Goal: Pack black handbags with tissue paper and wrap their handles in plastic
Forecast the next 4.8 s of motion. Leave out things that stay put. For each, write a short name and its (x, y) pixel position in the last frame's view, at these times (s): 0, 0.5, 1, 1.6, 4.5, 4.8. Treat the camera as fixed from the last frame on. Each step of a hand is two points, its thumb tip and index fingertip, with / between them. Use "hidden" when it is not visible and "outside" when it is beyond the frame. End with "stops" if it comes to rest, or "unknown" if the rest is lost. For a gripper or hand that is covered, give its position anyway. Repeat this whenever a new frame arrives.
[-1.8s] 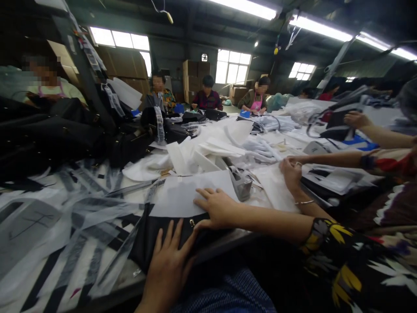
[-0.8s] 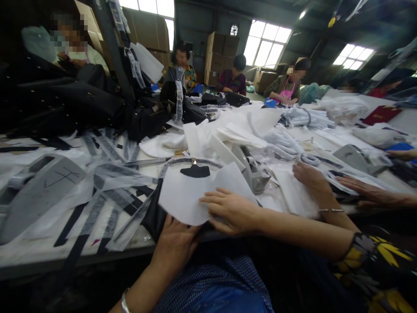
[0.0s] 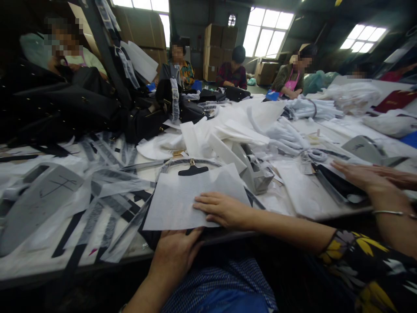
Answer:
white tissue paper sheet: (195, 198) (197, 203) (202, 200) (200, 201) (197, 187) (197, 190)
left hand: (197, 241)/(202, 225) (191, 249)/(198, 232) (198, 213)/(200, 195) (193, 219)/(198, 206) unknown
right hand: (206, 219)/(193, 204) (209, 225)/(193, 218) (209, 224)/(196, 212) (209, 219)/(200, 211) (211, 177)/(213, 182) (210, 181)/(208, 180)

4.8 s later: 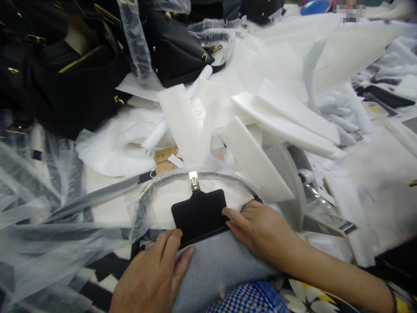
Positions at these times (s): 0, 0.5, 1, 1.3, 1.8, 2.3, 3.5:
black handbag: (208, 252) (211, 262) (214, 274) (212, 279) (207, 301) (212, 303) (218, 292)
white tissue paper sheet: (215, 270) (220, 273) outside stops
left hand: (188, 251)/(182, 234) outside/(222, 271) outside/(227, 280) outside/(228, 281) outside/(226, 284) outside outside
right hand: (230, 222)/(225, 214) (230, 222)/(228, 217) (229, 223)/(232, 215) (204, 218)/(205, 199) (237, 283)/(209, 286) (231, 296)/(216, 298) (247, 198)/(245, 176)

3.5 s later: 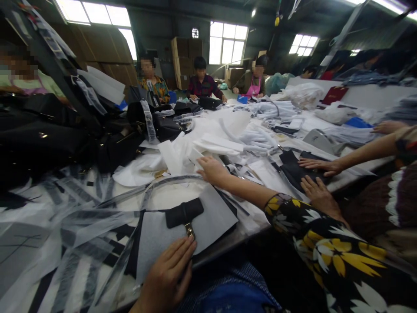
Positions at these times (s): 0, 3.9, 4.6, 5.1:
black handbag: (184, 226) (184, 226) (186, 235) (184, 231)
white rectangular foam pad: (205, 163) (216, 243) stops
white foam tube: hidden (250, 142) (209, 274) hidden
left hand: (185, 262)/(198, 243) (181, 244)/(197, 225) (191, 243)/(196, 217) (185, 248)/(196, 225)
right hand: (196, 176)/(196, 169) (252, 131)/(247, 144) (227, 265)/(216, 261) (214, 256)/(205, 254)

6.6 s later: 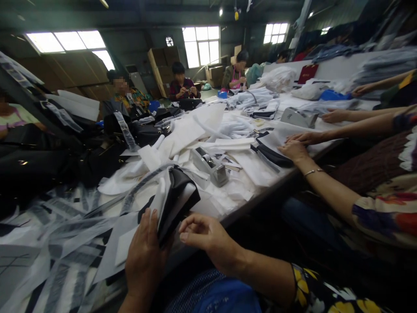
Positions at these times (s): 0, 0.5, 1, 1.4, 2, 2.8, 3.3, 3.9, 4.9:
black handbag: (163, 217) (145, 199) (150, 196) (149, 196) (154, 196) (159, 222) stops
white tissue paper sheet: (121, 239) (120, 186) (125, 182) (123, 184) (132, 184) (118, 233) stops
white rectangular foam pad: (145, 222) hidden hidden hidden hidden (158, 225) stops
white foam tube: (179, 204) (145, 204) (150, 202) (147, 200) (154, 198) hidden hidden hidden hidden
clear plastic strip: hidden (199, 182) (193, 180) (186, 194) (187, 226) (179, 209) (183, 190) (169, 175) (195, 227)
left hand: (168, 233)/(154, 212) (143, 222)/(114, 209) (143, 223)/(118, 208) (143, 221)/(115, 207) (148, 222)/(120, 207) (163, 237)/(176, 218) (163, 240)/(177, 220) (162, 239)/(176, 219) (184, 239)/(180, 215)
right hand: (178, 239)/(180, 232) (209, 189)/(208, 190) (202, 183)/(203, 183) (192, 192)/(188, 187) (180, 223)/(182, 216) (177, 192)/(171, 190) (173, 182)/(176, 178) (166, 178)/(169, 176) (197, 223)/(182, 221)

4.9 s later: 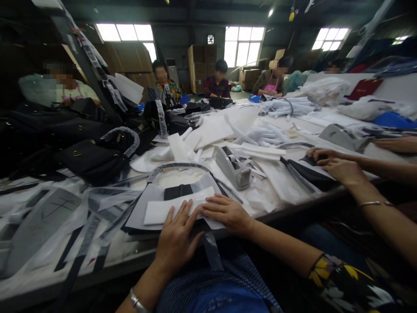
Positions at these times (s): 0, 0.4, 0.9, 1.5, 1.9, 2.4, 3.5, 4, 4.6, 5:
clear plastic strip: (212, 222) (212, 222) (212, 220) (207, 217) (207, 219) (207, 221) (206, 211) (209, 228) (207, 257) (216, 260)
left hand: (199, 229)/(200, 206) (198, 229)/(206, 211) (197, 227)/(205, 208) (198, 228)/(206, 209) (197, 229)/(205, 207) (196, 228)/(203, 206) (199, 219)/(205, 205) stops
right hand: (214, 219)/(201, 212) (227, 217)/(213, 216) (195, 191)/(195, 189) (207, 199)/(201, 196) (214, 227)/(206, 212) (218, 229)/(208, 227) (213, 211)/(207, 208) (213, 213)/(207, 207) (207, 251)/(202, 250) (223, 269)/(209, 265)

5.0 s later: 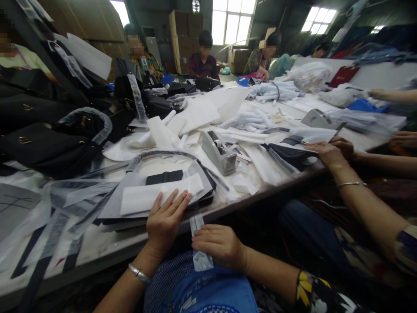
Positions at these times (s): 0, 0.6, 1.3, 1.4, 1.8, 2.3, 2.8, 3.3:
clear plastic strip: (201, 243) (191, 193) (192, 185) stops
right hand: (207, 252)/(194, 250) (192, 189)/(184, 190) (186, 183)/(186, 170) (193, 170)/(191, 164) (224, 141)/(226, 148) (222, 135)/(222, 143) (236, 159)/(236, 165) (235, 170)/(233, 172)

